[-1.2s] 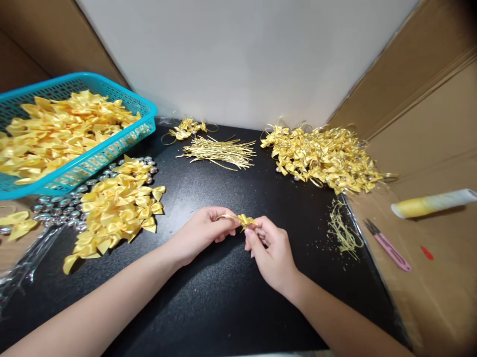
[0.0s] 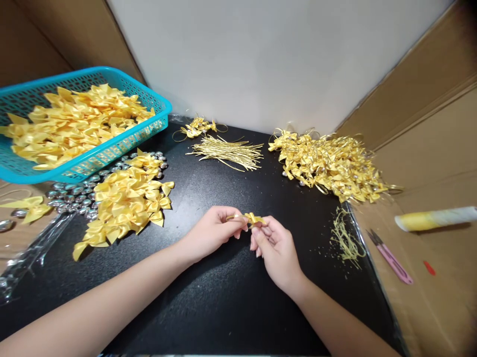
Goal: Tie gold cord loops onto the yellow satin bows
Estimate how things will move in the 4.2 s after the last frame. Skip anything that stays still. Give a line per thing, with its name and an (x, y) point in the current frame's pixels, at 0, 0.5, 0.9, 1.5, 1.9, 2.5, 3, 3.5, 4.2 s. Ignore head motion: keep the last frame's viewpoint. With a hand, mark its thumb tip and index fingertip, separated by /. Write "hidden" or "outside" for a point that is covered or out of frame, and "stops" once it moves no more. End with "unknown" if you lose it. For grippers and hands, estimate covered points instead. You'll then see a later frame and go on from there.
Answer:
gold cord: (237, 219) (235, 224) (250, 205) (254, 208) (245, 212) (241, 213) (244, 212) (249, 209) (245, 209)
left hand: (249, 222)/(242, 233) (253, 226)/(240, 237) (250, 220)/(243, 224) (245, 215)/(244, 219) (247, 224)/(247, 224) (245, 223)/(243, 228) (246, 223)/(243, 231) (242, 223)/(244, 225) (250, 223)/(243, 220)

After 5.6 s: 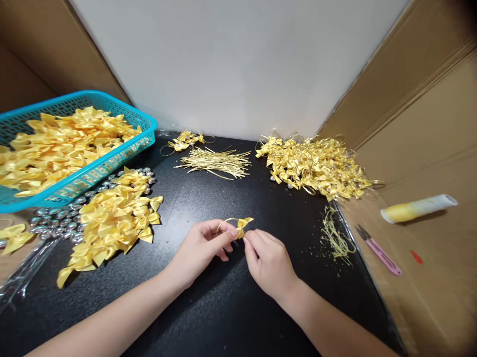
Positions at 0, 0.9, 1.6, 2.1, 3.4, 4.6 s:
yellow satin bow: (242, 226) (243, 227) (244, 234) (245, 230) (244, 243) (243, 247)
gold cord: (229, 220) (234, 222) (241, 237) (235, 222) (246, 253) (244, 258)
left hand: (241, 232)/(238, 238) (241, 233)/(233, 243) (239, 238)/(236, 245) (241, 234)/(237, 240) (242, 247)/(240, 254) (244, 250)/(232, 255)
right hand: (248, 240)/(243, 253) (246, 238)/(241, 244) (252, 233)/(246, 237) (259, 228)/(257, 230) (255, 229)/(258, 231) (254, 230)/(257, 234)

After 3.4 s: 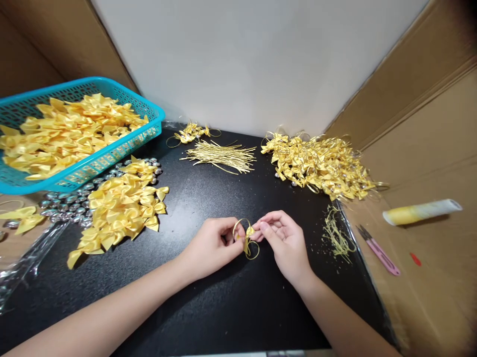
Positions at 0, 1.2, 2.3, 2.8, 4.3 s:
yellow satin bow: (248, 236) (246, 240) (240, 242) (242, 239) (244, 235)
right hand: (260, 223)/(262, 225) (258, 224)/(260, 228) (254, 234)/(255, 237) (259, 231)/(260, 234) (258, 226)/(258, 227)

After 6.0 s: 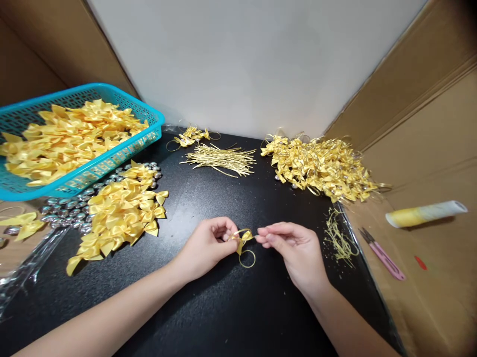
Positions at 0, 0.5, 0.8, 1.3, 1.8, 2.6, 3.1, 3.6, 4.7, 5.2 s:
yellow satin bow: (243, 240) (243, 238) (243, 239) (243, 241) (243, 240) (242, 242) (243, 238) (290, 235) (251, 219) (251, 218)
gold cord: (247, 251) (262, 222) (281, 222) (298, 220) (299, 220) (299, 229) (294, 218) (311, 195) (257, 183) (249, 195)
left hand: (241, 243)/(234, 242) (243, 240)/(233, 237) (241, 244)/(234, 240) (240, 245)/(234, 240) (244, 242)/(238, 239) (243, 243)/(241, 246) (246, 233)/(241, 238) (251, 203)/(244, 191) (231, 209)/(227, 207) (241, 206)/(232, 207)
right hand: (263, 235)/(266, 231) (298, 216)/(300, 216) (335, 199)/(336, 197) (408, 178)/(417, 180) (407, 176)/(406, 180) (400, 187)/(402, 192) (386, 166)/(386, 173) (392, 120)/(381, 127) (284, 141)/(280, 141) (249, 172)/(252, 167)

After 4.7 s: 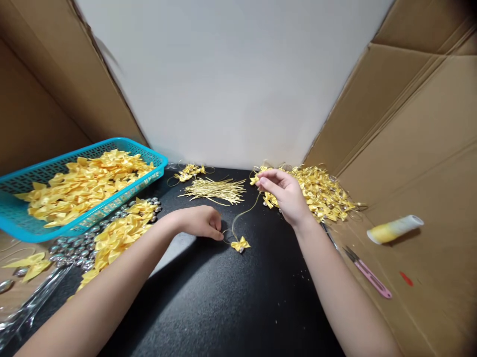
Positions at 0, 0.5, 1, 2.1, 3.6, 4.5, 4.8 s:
yellow satin bow: (240, 245) (240, 244) (239, 243) (240, 225) (236, 229) (239, 238) (241, 223)
gold cord: (244, 211) (238, 223) (233, 231) (246, 232) (258, 215) (250, 208) (253, 203)
left hand: (224, 237)/(221, 234) (232, 233)/(225, 235) (227, 234)/(225, 235) (225, 233)/(227, 233) (219, 230)/(218, 229) (243, 226)/(239, 233) (244, 222)/(238, 231)
right hand: (259, 179)/(258, 178) (233, 205)/(235, 201) (237, 239)/(231, 232) (241, 214)/(239, 214) (283, 206)/(286, 208) (260, 182)/(262, 189) (270, 174)/(272, 182)

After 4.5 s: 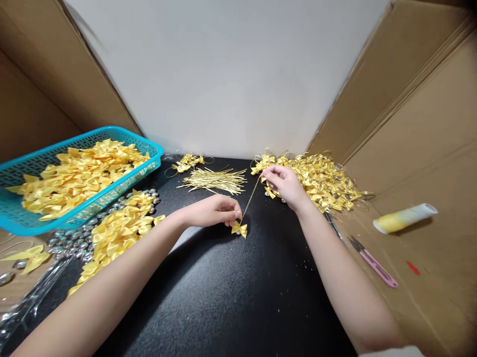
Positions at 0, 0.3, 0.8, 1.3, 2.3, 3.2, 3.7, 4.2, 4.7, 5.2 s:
yellow satin bow: (239, 229) (241, 214) (238, 204) (240, 206) (236, 210) (238, 197) (241, 194) (244, 191) (242, 193) (239, 198)
gold cord: (250, 198) (253, 193) (256, 189) (254, 203) (244, 209) (244, 200) (244, 201) (246, 198) (248, 205) (247, 208)
left hand: (243, 217)/(239, 224) (244, 213)/(238, 222) (237, 193)/(227, 203) (240, 194)/(233, 205) (239, 198)/(233, 205) (244, 193)/(234, 198) (242, 197)/(238, 200) (240, 193)/(239, 197) (245, 194)/(239, 198) (240, 204)/(238, 200)
right hand: (261, 171)/(263, 179) (272, 162)/(274, 171) (289, 169)/(296, 177) (257, 197)/(257, 199) (253, 216)/(252, 219) (247, 200)/(245, 205) (246, 200)/(243, 203) (252, 195)/(251, 198) (246, 198)/(245, 202) (247, 203)/(244, 205)

